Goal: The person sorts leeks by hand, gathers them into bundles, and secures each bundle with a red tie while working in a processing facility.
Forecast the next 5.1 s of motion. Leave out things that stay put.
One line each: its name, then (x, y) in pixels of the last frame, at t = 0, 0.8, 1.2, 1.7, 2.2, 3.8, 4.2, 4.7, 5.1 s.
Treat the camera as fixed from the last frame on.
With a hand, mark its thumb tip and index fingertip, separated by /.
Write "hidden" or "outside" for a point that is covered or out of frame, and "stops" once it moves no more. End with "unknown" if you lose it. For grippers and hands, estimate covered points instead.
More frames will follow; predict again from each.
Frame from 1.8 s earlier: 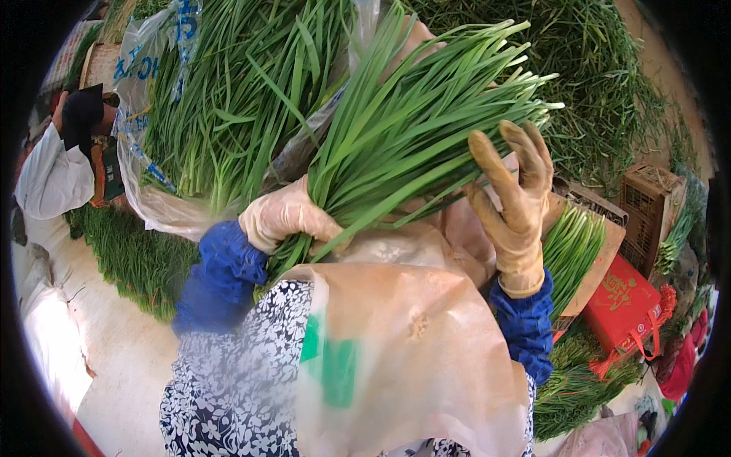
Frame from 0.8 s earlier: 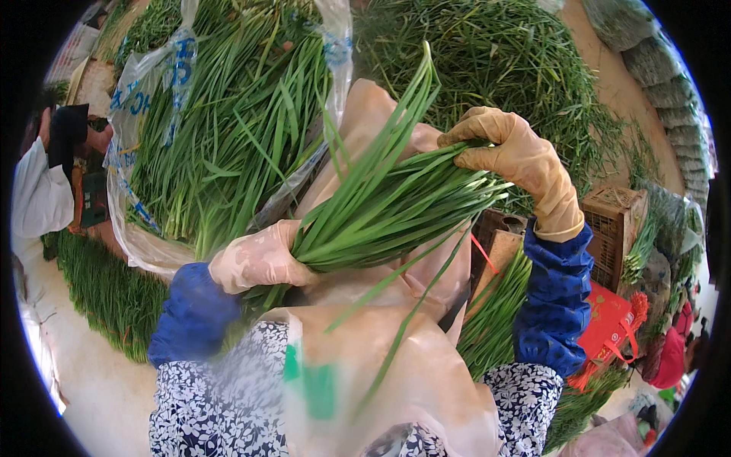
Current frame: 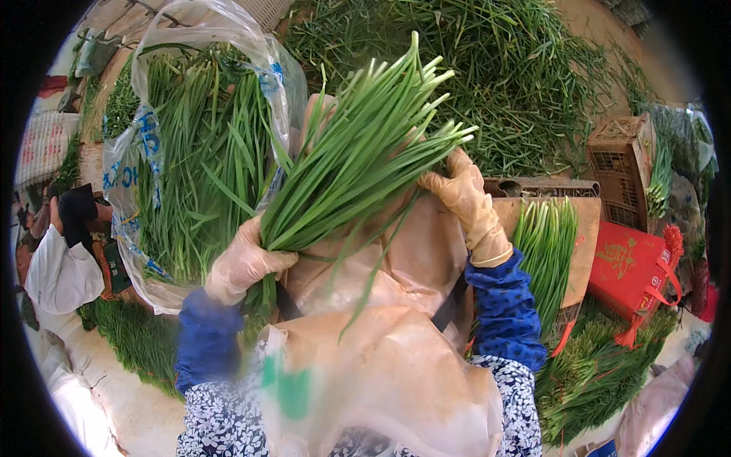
bunch of green leeks: (352, 162) (368, 177) (356, 184) (365, 182) (359, 184) (361, 181) (367, 160) (360, 167) (365, 172)
left hand: (294, 259)/(300, 223) (272, 236)/(312, 198) (281, 238)/(317, 204) (278, 241)/(312, 203) (277, 234)/(315, 197) (277, 234)/(297, 174) (297, 234)/(288, 173) (305, 234)/(293, 168) (295, 232)/(300, 166)
right hand: (421, 169)/(429, 147) (517, 100)/(519, 85) (363, 42)/(354, 17) (449, 58)/(441, 50) (415, 157)/(426, 140) (403, 227)/(392, 191) (493, 175)/(492, 163) (398, 211)/(401, 207) (439, 203)/(434, 195)

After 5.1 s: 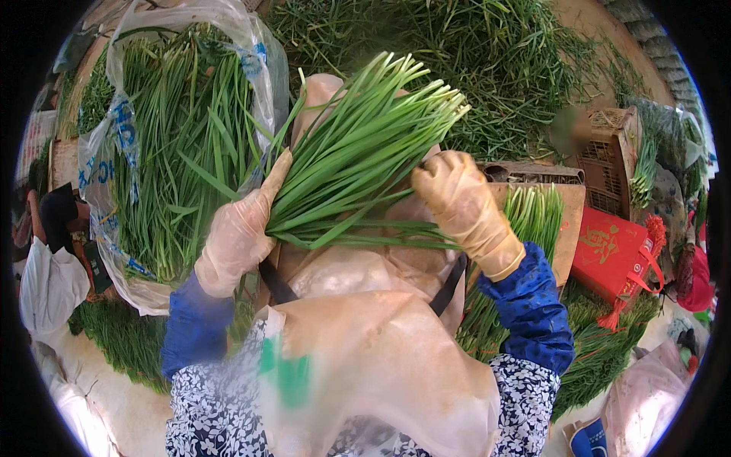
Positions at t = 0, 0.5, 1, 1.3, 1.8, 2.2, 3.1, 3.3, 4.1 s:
bunch of green leeks: (354, 158) (350, 156) (293, 132) (394, 39) (515, 78) (538, 158) (543, 179) (438, 161) (422, 180)
left hand: (281, 222)/(286, 152) (264, 227)/(281, 152) (200, 161)/(266, 71) (290, 19)/outside (438, 198)/(467, 132) (457, 67)/outside (432, 79)/(442, 46) (421, 61)/(465, 73) (385, 88)/(446, 46)
right hand: (430, 189)/(424, 181) (434, 191)/(421, 169) (485, 205)/(474, 191) (497, 95)/(352, 77) (538, 100)/(477, 57) (549, 179)/(513, 159) (514, 245)/(509, 189) (432, 230)/(490, 154) (404, 117)/(426, 24)

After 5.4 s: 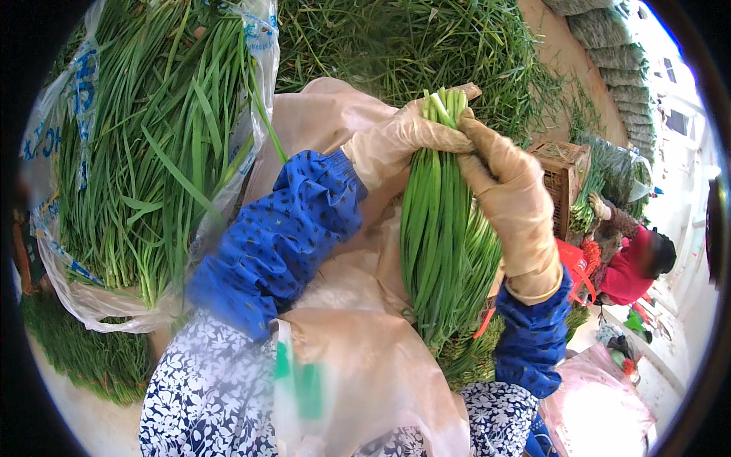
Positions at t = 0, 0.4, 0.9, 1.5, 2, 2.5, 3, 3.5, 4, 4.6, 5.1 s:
bunch of green leeks: (436, 217) (434, 215) (433, 198) (621, 245) (577, 275) (532, 325) (472, 254) (469, 254) (487, 247) stops
bunch of green leeks: hidden hidden hidden hidden hidden hidden hidden hidden (225, 88) (201, 93) (228, 165)
left hand: (466, 140)/(479, 94) (458, 148)/(477, 112) (458, 142)/(469, 92) (615, 241)/(632, 222) (573, 242)/(590, 214) (497, 198)/(505, 166) (409, 234)/(402, 236) (399, 153)/(409, 129) (226, 99)/(212, 46) (226, 121)/(208, 36) (155, 60)/(135, 11)
right hand: (467, 153)/(467, 118) (492, 77)/(488, 50) (392, 222)/(479, 154) (473, 165)/(636, 152) (554, 288)/(588, 279) (517, 334)/(538, 326) (471, 265)/(505, 258) (492, 259)/(516, 258) (343, 151)/(344, 81) (249, 6)/(248, 1) (270, 20)/outside

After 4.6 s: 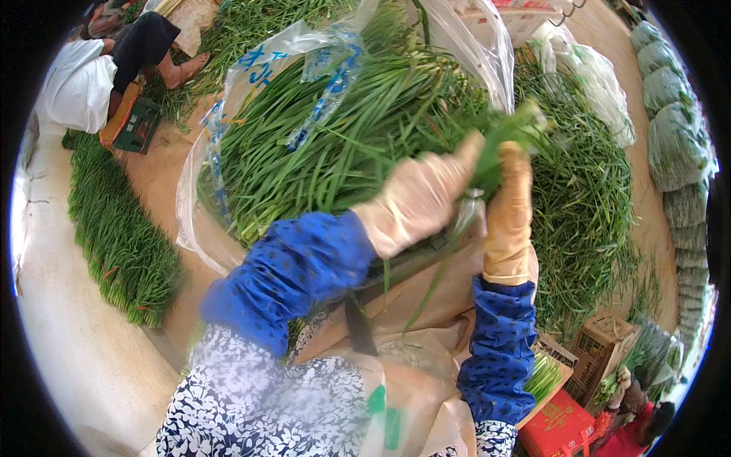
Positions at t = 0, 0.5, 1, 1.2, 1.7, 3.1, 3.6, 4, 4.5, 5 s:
bunch of green leeks: (440, 171) (463, 247) (405, 195) (386, 194) (391, 178) (466, 317) (628, 272) (677, 313) (511, 402) (514, 412)
left hand: (439, 202)/(465, 133) (403, 106)/(409, 49) (382, 88)/(393, 24) (399, 127)/(421, 88) (420, 93)/(432, 58) (388, 139)/(413, 105) (488, 158)/(514, 119) (696, 152)/(672, 75) (572, 180)/(575, 144) (501, 235)/(508, 229)
right hand: (515, 147)/(500, 130) (547, 191)/(547, 162) (485, 106)/(469, 97) (463, 93)/(426, 85) (461, 118)/(453, 98) (601, 351)/(619, 313) (674, 341)/(690, 332) unknown

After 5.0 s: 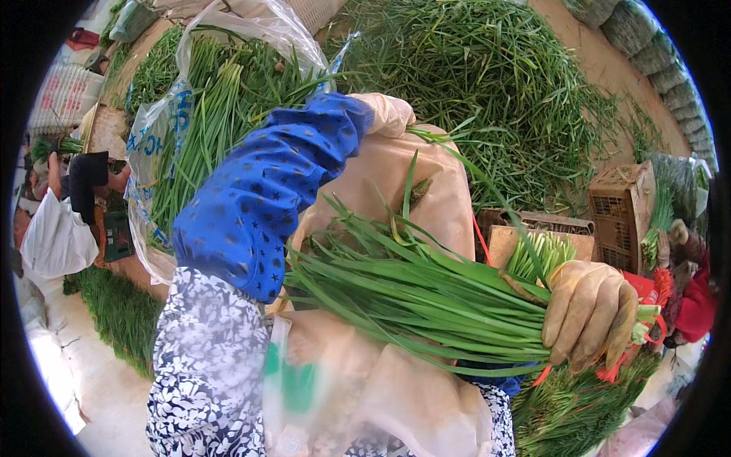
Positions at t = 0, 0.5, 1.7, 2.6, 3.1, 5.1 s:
bunch of green leeks: (457, 306) (508, 270) (432, 213) (401, 211) (387, 195) (366, 213)
left hand: (399, 139)/(411, 130) (349, 39)/(346, 40) (380, 277)/(443, 238) (373, 276)/(398, 234) (365, 283)/(389, 250) (318, 306)/(357, 264)
right hand: (589, 361)/(599, 363) (639, 303)/(647, 288) (527, 143)/(499, 96) (397, 246)/(420, 199) (441, 217)/(448, 199) (480, 143)/(486, 129)

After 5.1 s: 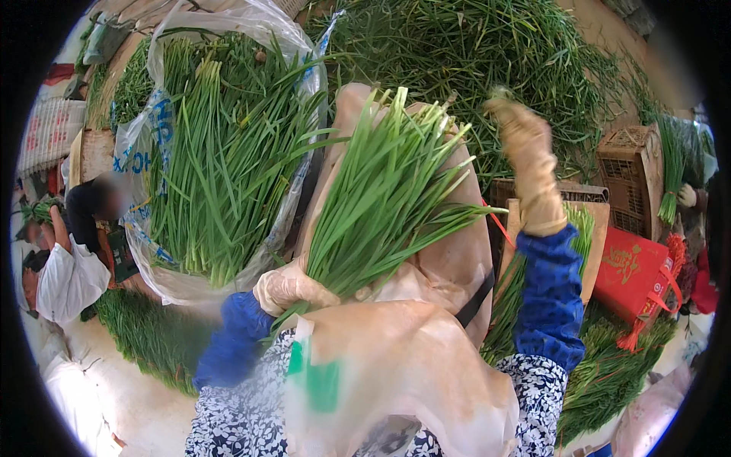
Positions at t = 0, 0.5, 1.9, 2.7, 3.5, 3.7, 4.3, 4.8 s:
bunch of green leeks: (375, 206) (372, 208) (358, 199) (361, 198) (348, 199) (365, 196) (355, 198) (363, 202)
left hand: (336, 313)/(372, 261) (336, 317)/(365, 265) (310, 314)/(345, 266) (320, 314)/(351, 265) (334, 275)/(359, 234) (349, 262)/(375, 220) (317, 315)/(347, 243) (327, 312)/(354, 249)
right hand: (486, 114)/(490, 98) (433, 120)/(432, 108) (426, 132)/(421, 116) (452, 154)/(438, 110) (383, 106)/(378, 99) (427, 108)/(419, 87) (583, 72)/(599, 67) (459, 101)/(466, 74)

